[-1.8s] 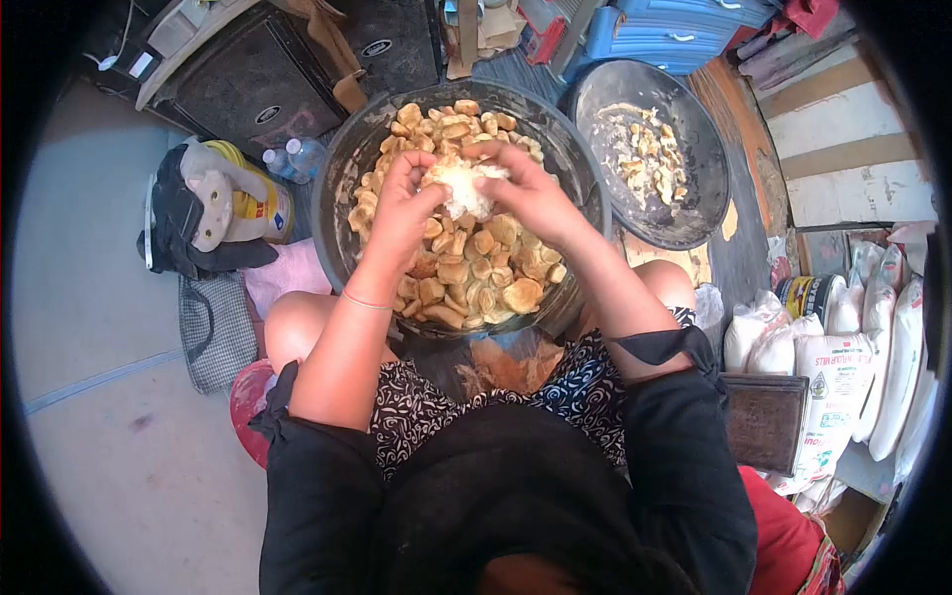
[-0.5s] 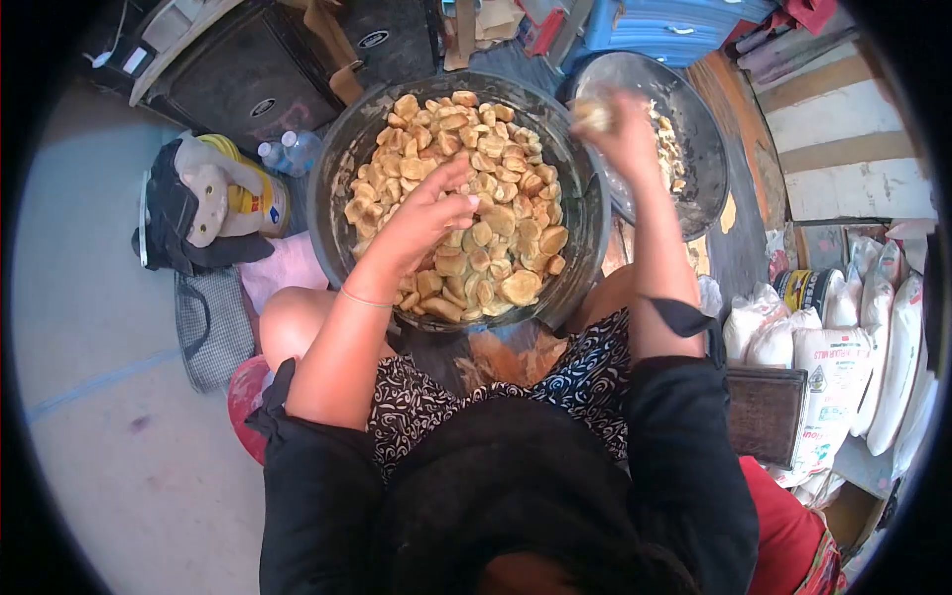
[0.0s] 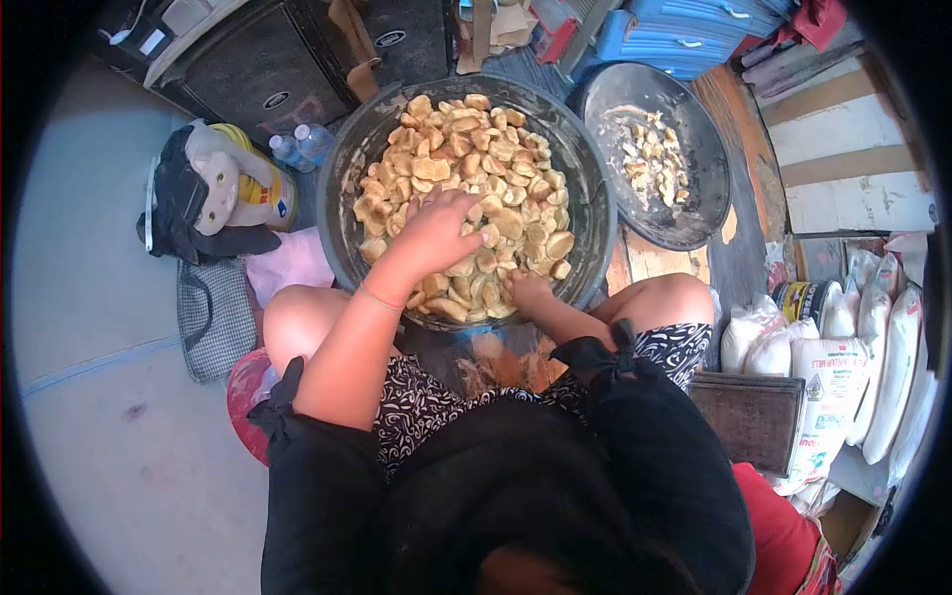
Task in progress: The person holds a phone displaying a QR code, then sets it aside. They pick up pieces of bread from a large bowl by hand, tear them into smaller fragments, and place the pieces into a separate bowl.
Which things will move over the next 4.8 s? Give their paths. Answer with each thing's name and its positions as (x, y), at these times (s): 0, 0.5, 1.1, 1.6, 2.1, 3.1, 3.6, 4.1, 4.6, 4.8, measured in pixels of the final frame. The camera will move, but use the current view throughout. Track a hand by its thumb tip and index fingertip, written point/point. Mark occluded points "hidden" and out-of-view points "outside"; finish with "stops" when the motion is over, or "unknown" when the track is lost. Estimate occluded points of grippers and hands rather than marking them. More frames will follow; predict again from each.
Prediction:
bread piece: hidden (510, 201) (501, 176) (489, 170) (486, 185) (481, 152) (472, 166) (475, 162) (479, 164) (483, 159)
left hand: (480, 231)/(476, 192) (498, 220)/(494, 182) (497, 176)/(492, 154) (469, 168)/(465, 149) (471, 171)/(469, 155) (446, 148)/(437, 128) (469, 164)/(461, 144) (456, 159)/(460, 143) (463, 179)/(462, 153) (468, 165)/(462, 146)
right hand: (516, 310)/(512, 278) (508, 220)/(502, 183) (516, 183)/(520, 144) (540, 141)/(534, 132) (497, 176)/(500, 137) (505, 153)/(508, 134) (508, 158)/(507, 131) (497, 164)/(504, 131) (481, 178)/(488, 143) (478, 174)/(492, 140)

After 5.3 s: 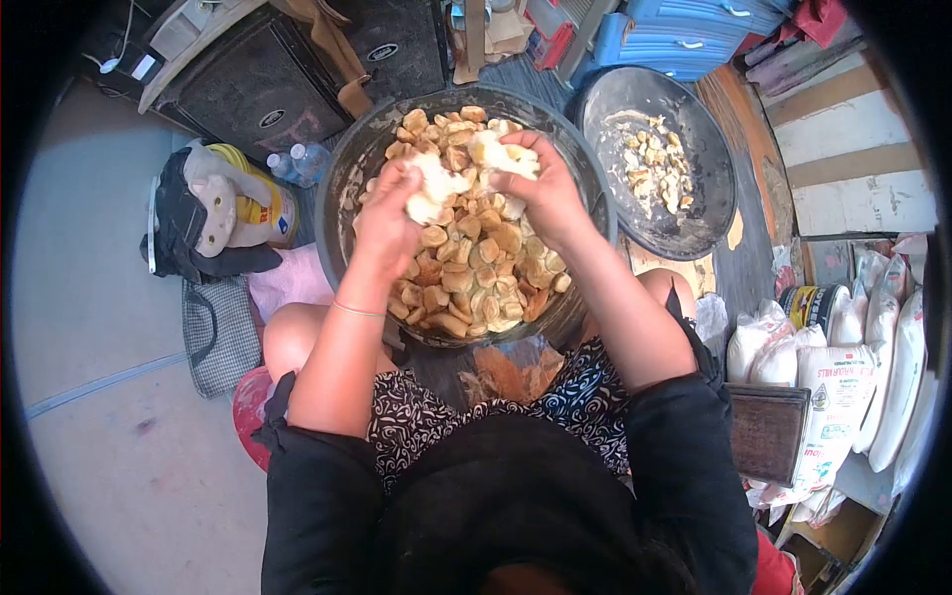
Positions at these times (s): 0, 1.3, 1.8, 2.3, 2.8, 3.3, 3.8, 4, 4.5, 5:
bread piece: (464, 171) (480, 176) (652, 127) hidden hidden hidden hidden hidden hidden hidden
bread piece: hidden hidden hidden hidden (458, 194) (474, 231) (444, 209) (451, 211) (444, 200) (439, 200)
left hand: (415, 165)/(426, 157) (440, 179)/(449, 182) (481, 206)/(485, 188) (470, 250)/(458, 211) (457, 205)/(430, 171) (484, 235)/(485, 193) (460, 219)/(450, 176) (448, 213)/(440, 180) (427, 196)/(421, 171) (410, 187)/(405, 172)
right hand: (494, 176)/(505, 138) (481, 199)/(492, 154) (640, 125)/(672, 108) (509, 242)/(526, 223) (467, 221)/(479, 188) (492, 241)/(493, 216) (470, 234)/(471, 195) (467, 222)/(472, 184) (460, 209)/(464, 193) (442, 220)/(440, 194)

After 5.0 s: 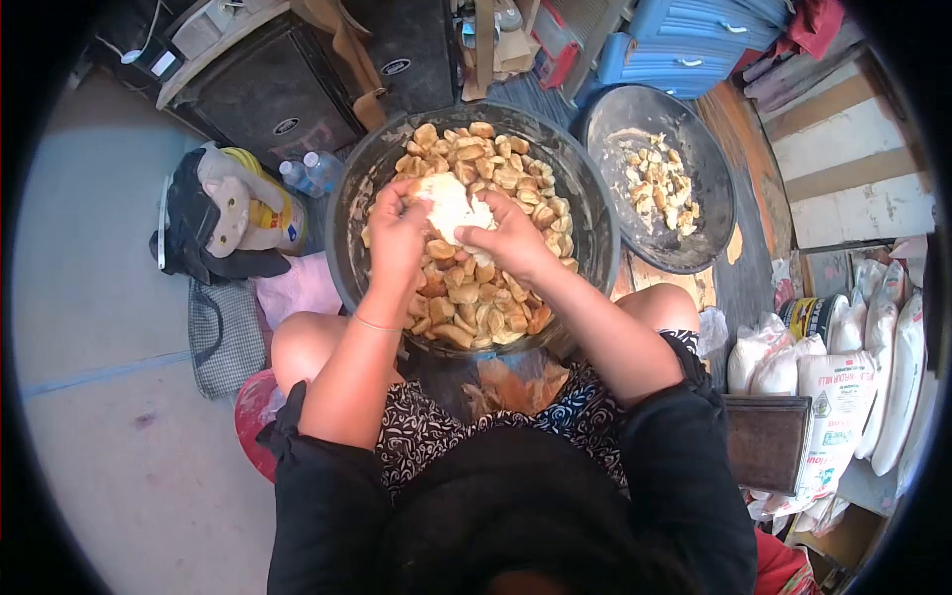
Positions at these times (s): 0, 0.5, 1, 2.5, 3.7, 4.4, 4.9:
bread piece: (454, 208) (459, 224) (476, 195) (479, 208) (486, 206) (490, 204) (496, 202)
left hand: (426, 195)/(422, 180) (438, 192)/(439, 181) (448, 203)/(453, 174) (437, 198)/(432, 178) (494, 215)/(479, 186) (483, 216)/(476, 185) (485, 204)/(475, 189)
right hand: (457, 226)/(456, 202) (464, 223)/(461, 194) (510, 165)/(507, 156) (485, 199)/(493, 170) (491, 188)/(494, 170) (501, 190)/(514, 163) (508, 186)/(516, 156)

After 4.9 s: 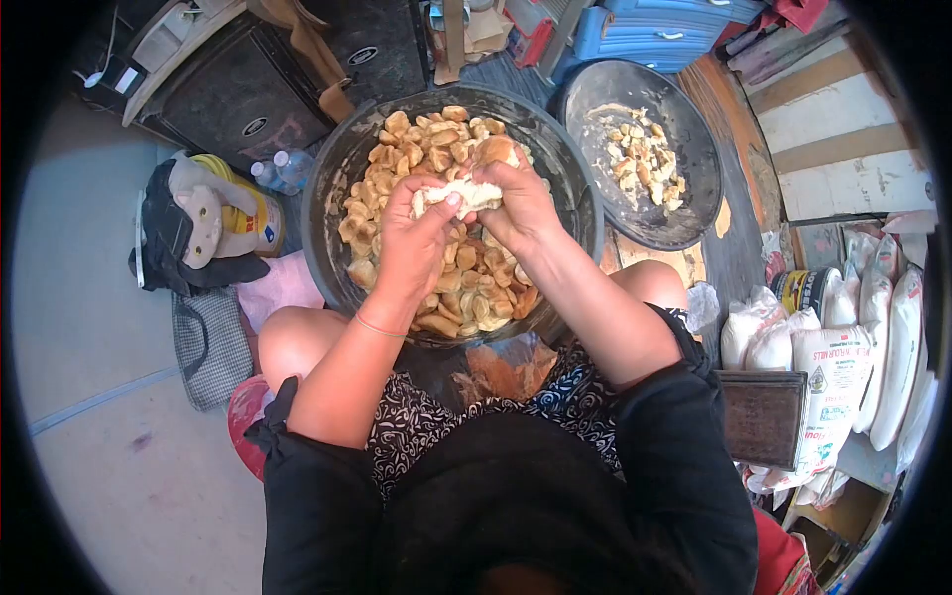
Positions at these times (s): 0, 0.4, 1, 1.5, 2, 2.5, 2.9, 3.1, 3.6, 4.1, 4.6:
bread piece: hidden hidden hidden hidden (449, 204) (458, 193) (455, 215) (432, 218) (445, 207) (424, 200) (417, 170)
left hand: (453, 194)/(442, 179) (457, 220)/(439, 169) (432, 215)/(417, 174) (427, 238)/(419, 203) (452, 211)/(447, 173) (443, 204)/(427, 169) (449, 219)/(448, 184) (420, 217)/(433, 181) (426, 205)/(428, 180) (408, 182)/(407, 165) (352, 169)/(343, 155)
right hand: (477, 173)/(485, 141) (444, 198)/(452, 168) (587, 168)/(597, 161) (535, 242)/(539, 222) (533, 175)/(532, 163) (467, 217)/(469, 168) (477, 204)/(470, 187) (518, 151)/(510, 146) (478, 167)/(476, 157) (455, 206)/(448, 183) (487, 163)/(485, 149)

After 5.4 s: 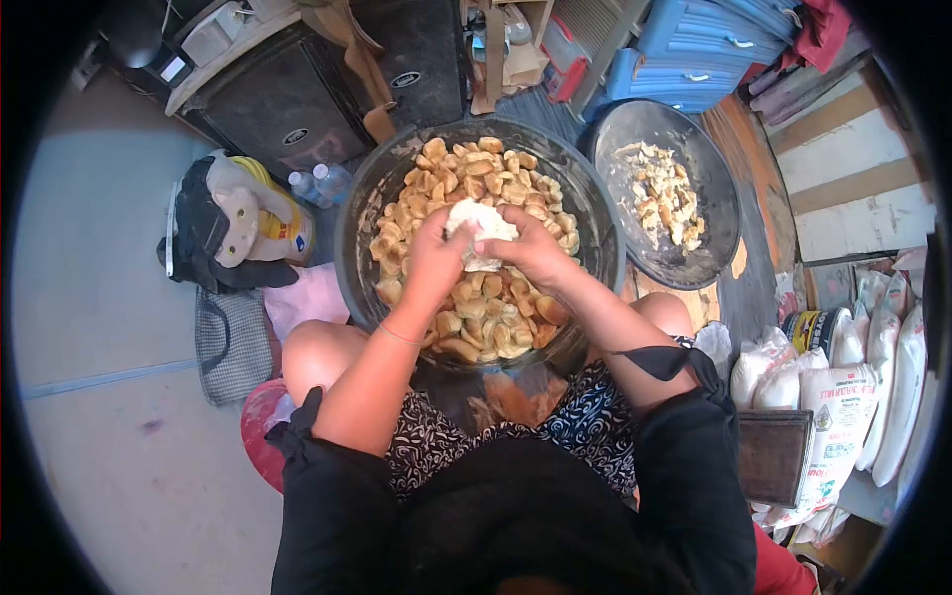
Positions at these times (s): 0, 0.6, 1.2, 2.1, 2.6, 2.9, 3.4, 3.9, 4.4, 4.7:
bread piece: (479, 231) (503, 253) hidden hidden hidden hidden hidden hidden hidden hidden
bread piece: hidden hidden hidden (515, 261) (509, 244) (485, 234) (499, 237) (485, 255) stops
left hand: (472, 220)/(471, 209) (490, 256)/(493, 196) (467, 299)/(469, 263) (516, 283)/(516, 221) (480, 265)/(492, 241) (471, 254)/(470, 216) (458, 245)/(456, 223) (486, 246)/(484, 230) (471, 243)/(482, 213) (470, 241)/(470, 213)
right hand: (481, 238)/(481, 211) (491, 249)/(490, 217) (558, 272)/(561, 263) (522, 284)/(530, 243) (545, 229)/(540, 216) (556, 213)/(557, 196) (530, 229)/(533, 214) (497, 256)/(497, 233) (481, 239)/(488, 213) (481, 247)/(489, 223)

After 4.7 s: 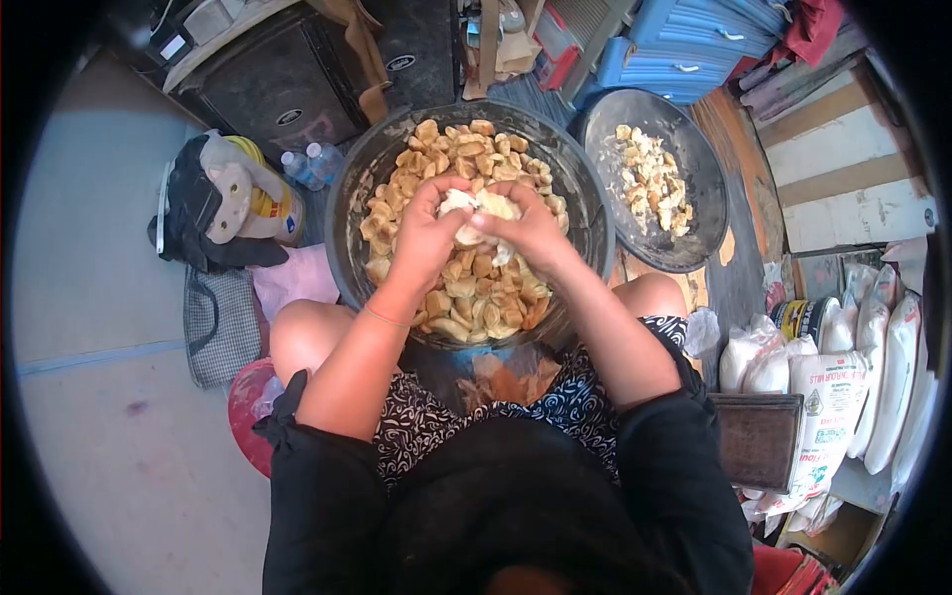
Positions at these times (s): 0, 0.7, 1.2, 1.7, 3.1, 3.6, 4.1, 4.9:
bread piece: (479, 216) (476, 213) (484, 212) (511, 213) hidden hidden hidden hidden
left hand: (465, 210)/(465, 182) (456, 194)/(455, 171) (473, 208)/(462, 173) (483, 213)/(495, 202) (484, 211)/(485, 184) (497, 208)/(498, 185) (471, 180)/(466, 169) (470, 198)/(475, 169)
right hand: (477, 214)/(484, 193) (476, 232)/(481, 199) (489, 219)/(493, 190) (495, 222)/(498, 196) (492, 202)/(498, 181) (500, 214)/(500, 199) (499, 192)/(500, 178) (507, 176)/(504, 161)

